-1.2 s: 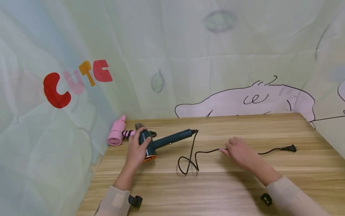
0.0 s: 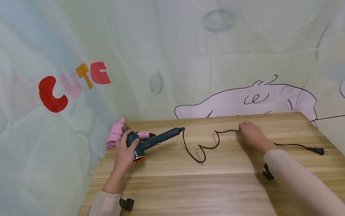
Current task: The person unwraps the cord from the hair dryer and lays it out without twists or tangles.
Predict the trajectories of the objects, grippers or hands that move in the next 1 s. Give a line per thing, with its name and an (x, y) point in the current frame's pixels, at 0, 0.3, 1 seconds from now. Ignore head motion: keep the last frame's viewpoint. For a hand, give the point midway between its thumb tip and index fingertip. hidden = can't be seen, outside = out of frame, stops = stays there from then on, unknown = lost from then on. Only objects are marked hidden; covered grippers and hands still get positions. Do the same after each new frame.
right hand: (234, 130) (237, 128) (240, 125)

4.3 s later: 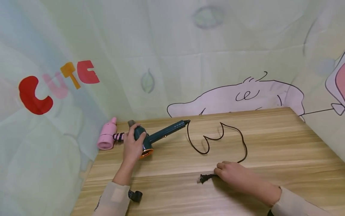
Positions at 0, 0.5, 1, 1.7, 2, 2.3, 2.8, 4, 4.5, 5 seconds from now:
dark teal hair dryer with black cord: (154, 138) (154, 137) (153, 137) (153, 137) (153, 137) (151, 137) (143, 138) (139, 135) (157, 130) (162, 127)
left hand: (137, 127) (137, 126) (137, 126) (137, 126) (136, 126) (134, 126) (125, 128) (122, 125) (141, 119) (148, 115)
right hand: (213, 173) (198, 164) (216, 139) (223, 128) (224, 127) (229, 127) (245, 126) (283, 131) (293, 133) (291, 133)

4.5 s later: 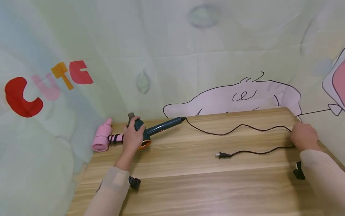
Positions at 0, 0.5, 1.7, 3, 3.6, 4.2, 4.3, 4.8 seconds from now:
dark teal hair dryer with black cord: (151, 131) (158, 128) (159, 126) (159, 126) (159, 126) (159, 126) (159, 126) (156, 126)
left hand: (136, 120) (143, 115) stops
right hand: (289, 134) (288, 134) (273, 135) (247, 134) (211, 153) (207, 141) stops

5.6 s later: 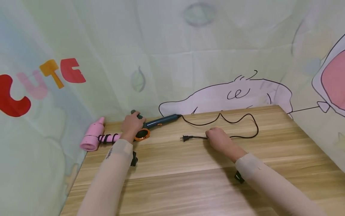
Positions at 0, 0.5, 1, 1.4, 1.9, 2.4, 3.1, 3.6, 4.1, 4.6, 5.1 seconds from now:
pink hair dryer with black cord: (103, 139) (103, 139) (101, 140) (103, 148) (117, 157) (138, 166) (164, 168) (173, 171) (172, 171) (176, 173) (176, 172)
left hand: (135, 115) (124, 120) (115, 141) (118, 148) (130, 156) (150, 163) (176, 168) (186, 169) (180, 159) (162, 147) (159, 149)
right hand: (202, 137) (202, 137) (202, 137) (203, 137) (201, 138) (196, 147) (194, 165) (198, 172) (196, 174) (193, 179) (194, 177)

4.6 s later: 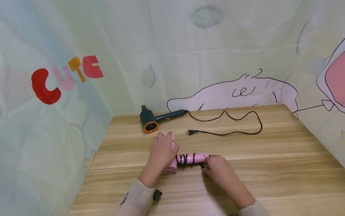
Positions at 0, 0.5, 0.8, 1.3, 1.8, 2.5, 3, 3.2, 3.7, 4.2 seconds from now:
pink hair dryer with black cord: (181, 159) (181, 159) (182, 159) (181, 158) (179, 156) (176, 151) (176, 153) (175, 155) (176, 157) (178, 160)
left hand: (169, 138) (166, 141) (165, 141) (166, 141) (164, 136) (161, 130) (161, 131) (161, 133) (163, 134) (166, 136)
right hand: (197, 168) (197, 167) (198, 166) (197, 168) (196, 164) (195, 159) (198, 155) (203, 153) (204, 146) (202, 141)

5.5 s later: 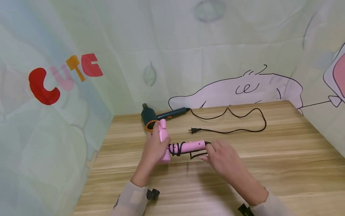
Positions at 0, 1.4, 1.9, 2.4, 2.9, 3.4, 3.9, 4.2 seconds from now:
right hand: (199, 155) (204, 139) (203, 130) (204, 126) (205, 135) (208, 149) (209, 156) (208, 156)

